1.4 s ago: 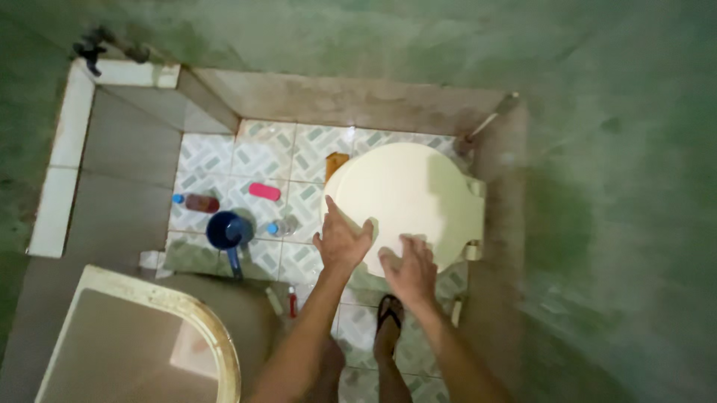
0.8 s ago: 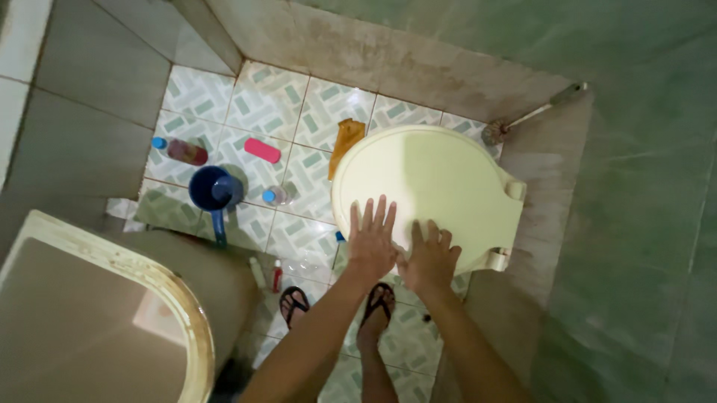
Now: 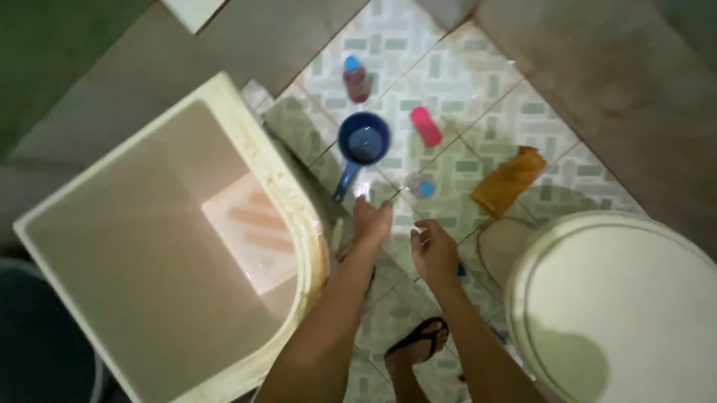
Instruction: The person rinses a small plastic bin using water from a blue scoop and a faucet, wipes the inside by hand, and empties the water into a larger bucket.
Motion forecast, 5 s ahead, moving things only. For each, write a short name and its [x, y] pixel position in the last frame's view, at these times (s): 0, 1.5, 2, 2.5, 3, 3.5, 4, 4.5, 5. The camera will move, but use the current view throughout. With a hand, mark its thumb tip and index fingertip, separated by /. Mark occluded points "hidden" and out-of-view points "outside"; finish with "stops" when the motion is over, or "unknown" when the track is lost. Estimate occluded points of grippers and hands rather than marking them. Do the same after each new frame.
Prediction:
blue plastic water scoop: [363, 141] [408, 150] outside outside outside outside outside outside outside
left hand: [388, 201]/[361, 193] [362, 73]/[353, 46] outside outside outside outside outside outside outside
right hand: [414, 233]/[418, 225] [372, 168]/[370, 178] outside/[440, 11] outside outside outside outside outside outside/[481, 6]

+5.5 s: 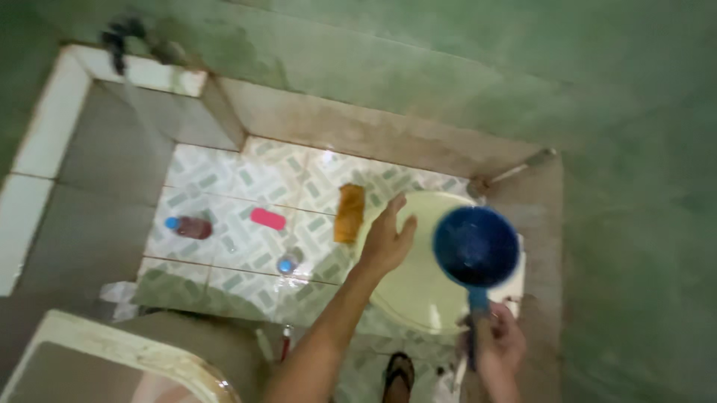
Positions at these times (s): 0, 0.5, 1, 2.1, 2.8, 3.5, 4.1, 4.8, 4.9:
blue plastic water scoop: [476, 250] [553, 291] [535, 299] [353, 253] [115, 124] [89, 85] [92, 90] [95, 94] [89, 92]
left hand: [410, 215]/[400, 191] [470, 300]/[463, 256] [471, 297]/[470, 258] [316, 240]/[321, 229] [122, 153]/[107, 149] [88, 122]/[92, 126] [82, 115]/[78, 124] stops
right hand: [479, 311]/[478, 307] [540, 345]/[547, 337] [535, 376]/[545, 355] [373, 311]/[376, 286] [138, 155]/[143, 161] [121, 115]/[122, 130] stops

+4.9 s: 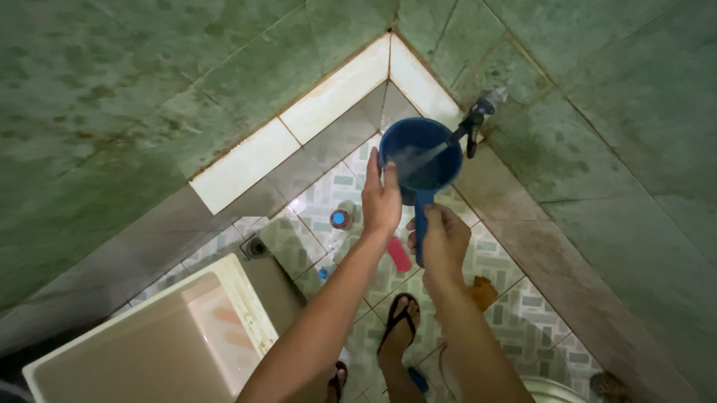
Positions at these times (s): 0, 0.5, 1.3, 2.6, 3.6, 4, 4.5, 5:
blue plastic water scoop: [420, 160] [456, 218] [514, 242] [419, 162] [413, 160] stops
left hand: [391, 166]/[374, 150] [404, 182]/[393, 168] [418, 205]/[393, 183] [382, 147]/[372, 124] [379, 155]/[383, 134] stops
right hand: [431, 207]/[421, 206] [468, 267]/[454, 268] [482, 266]/[496, 262] [429, 208]/[422, 211] [419, 206]/[416, 213] [422, 204]/[417, 212] [425, 201]/[418, 211] [421, 192]/[414, 208]

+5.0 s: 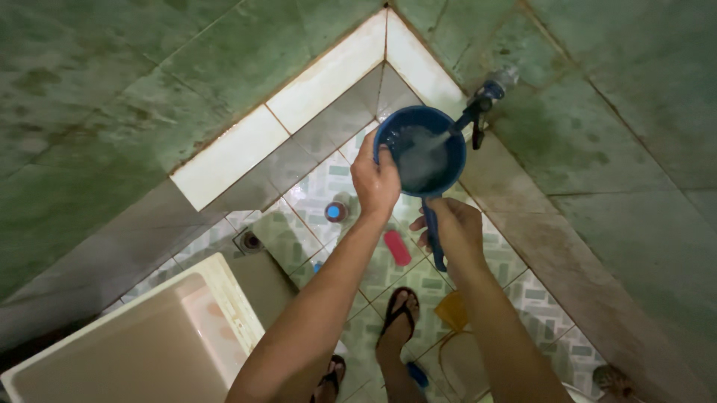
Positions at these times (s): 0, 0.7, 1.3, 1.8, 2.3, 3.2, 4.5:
blue plastic water scoop: [420, 154] [420, 155] [422, 155] [417, 153] [417, 154] outside outside
left hand: [383, 149]/[385, 127] [381, 147]/[383, 127] [383, 148]/[385, 126] [380, 145]/[382, 127] [378, 145]/[378, 127] outside outside
right hand: [430, 196]/[421, 212] [436, 201]/[427, 213] [435, 196]/[425, 212] [436, 194]/[422, 210] [435, 202]/[422, 213] outside outside

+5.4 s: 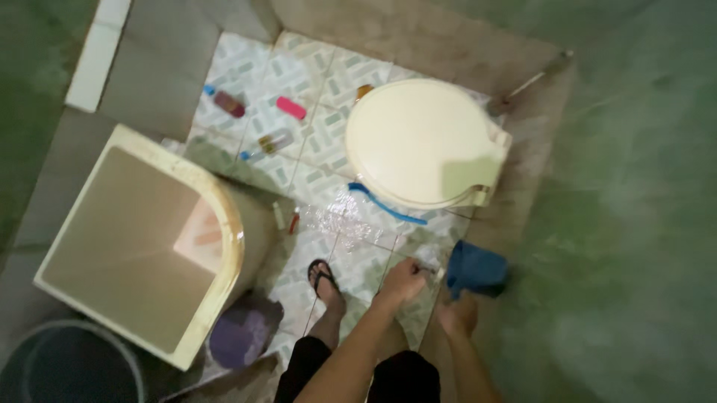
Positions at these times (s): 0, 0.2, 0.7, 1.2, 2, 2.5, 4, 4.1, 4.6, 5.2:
blue plastic water scoop: [475, 270] [451, 260] [343, 197] [227, 111] outside outside outside outside outside outside
left hand: [425, 275]/[420, 269] [389, 257]/[382, 248] [295, 212]/[298, 194] [200, 161]/[198, 148] outside outside outside outside outside [171, 20]/[180, 18]
right hand: [442, 298]/[457, 298] [418, 297]/[436, 286] [319, 260]/[328, 251] [236, 161]/[239, 163] outside outside outside outside outside outside

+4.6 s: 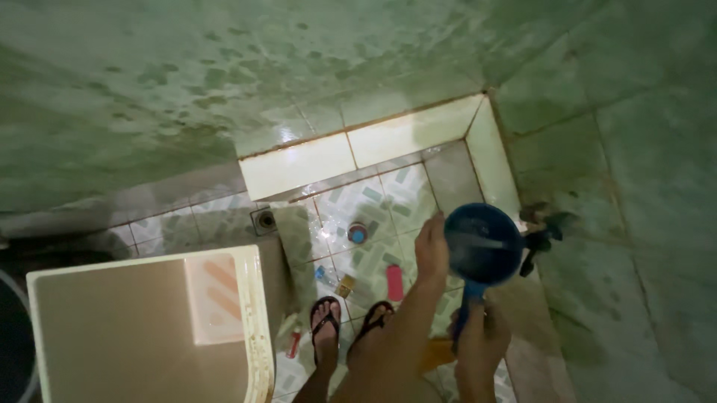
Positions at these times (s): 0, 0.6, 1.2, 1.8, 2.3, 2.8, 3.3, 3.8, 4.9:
blue plastic water scoop: [483, 246] [469, 271] [483, 269] [489, 269] [472, 264] [480, 272] [491, 258] [502, 251] [507, 255]
left hand: [435, 218]/[442, 216] [418, 229]/[426, 227] [425, 233]/[431, 229] [432, 228]/[435, 238] [418, 231]/[422, 241] [421, 237]/[429, 240] [467, 236]/[473, 222] [478, 226]/[481, 214] [462, 220]/[466, 212]
right hand: [475, 299]/[465, 306] [450, 332]/[458, 330] [465, 325]/[469, 324] [481, 321]/[472, 326] [454, 326]/[460, 322] [470, 324]/[473, 324] [483, 305]/[471, 304] [491, 288]/[477, 300] [487, 297]/[476, 306]

